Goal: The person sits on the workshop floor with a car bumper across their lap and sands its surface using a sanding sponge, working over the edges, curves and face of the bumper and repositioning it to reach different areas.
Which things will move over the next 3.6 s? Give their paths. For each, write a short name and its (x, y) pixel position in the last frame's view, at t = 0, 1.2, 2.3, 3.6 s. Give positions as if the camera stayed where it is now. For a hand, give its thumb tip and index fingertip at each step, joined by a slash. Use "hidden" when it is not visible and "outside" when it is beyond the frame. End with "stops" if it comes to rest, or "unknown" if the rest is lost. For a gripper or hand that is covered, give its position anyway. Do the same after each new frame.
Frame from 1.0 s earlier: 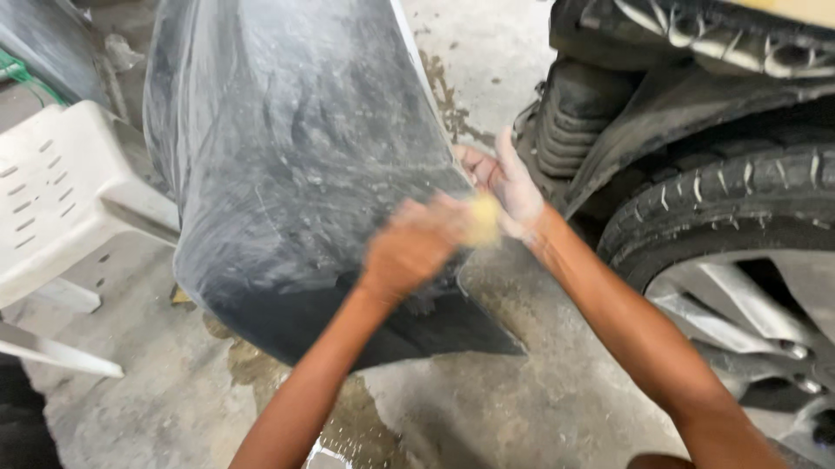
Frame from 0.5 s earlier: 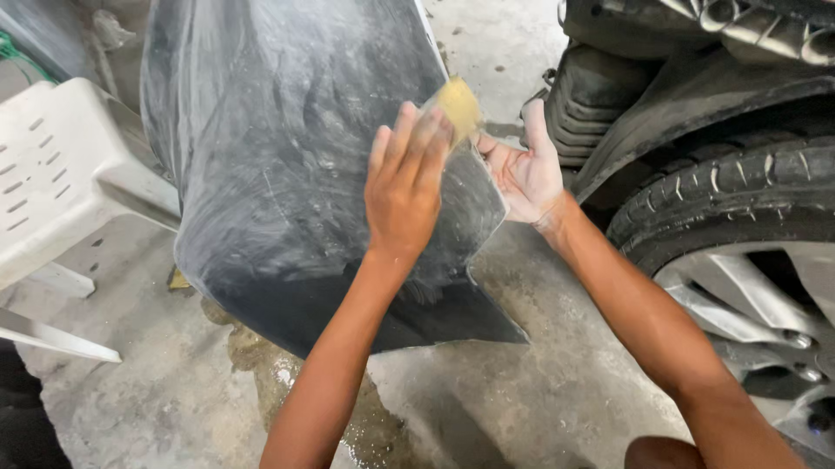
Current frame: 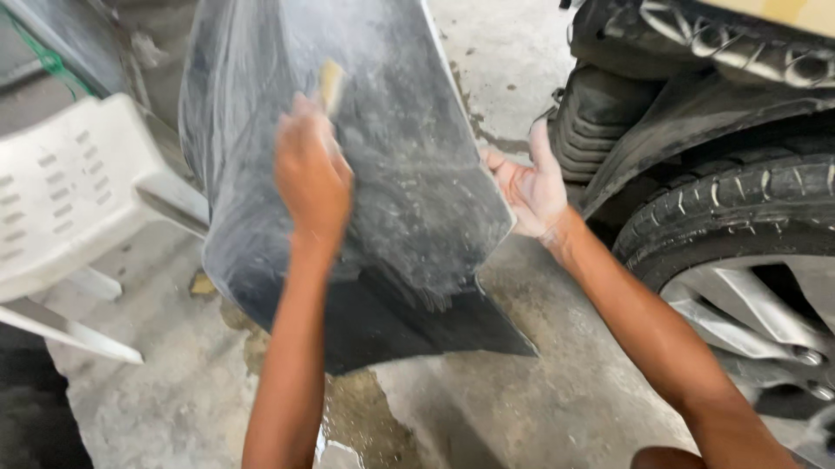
yellow sanding sponge: (330, 89) (266, 217) (385, 250) hidden
dark gray car bumper: (359, 182) (366, 203) (405, 184) (395, 179)
left hand: (349, 140)/(343, 109) (284, 245)/(271, 220) (363, 271)/(356, 253) (298, 349)/(267, 335)
right hand: (543, 122)/(465, 153) (536, 135)/(483, 152) (533, 149)/(508, 134) (567, 118)/(511, 123)

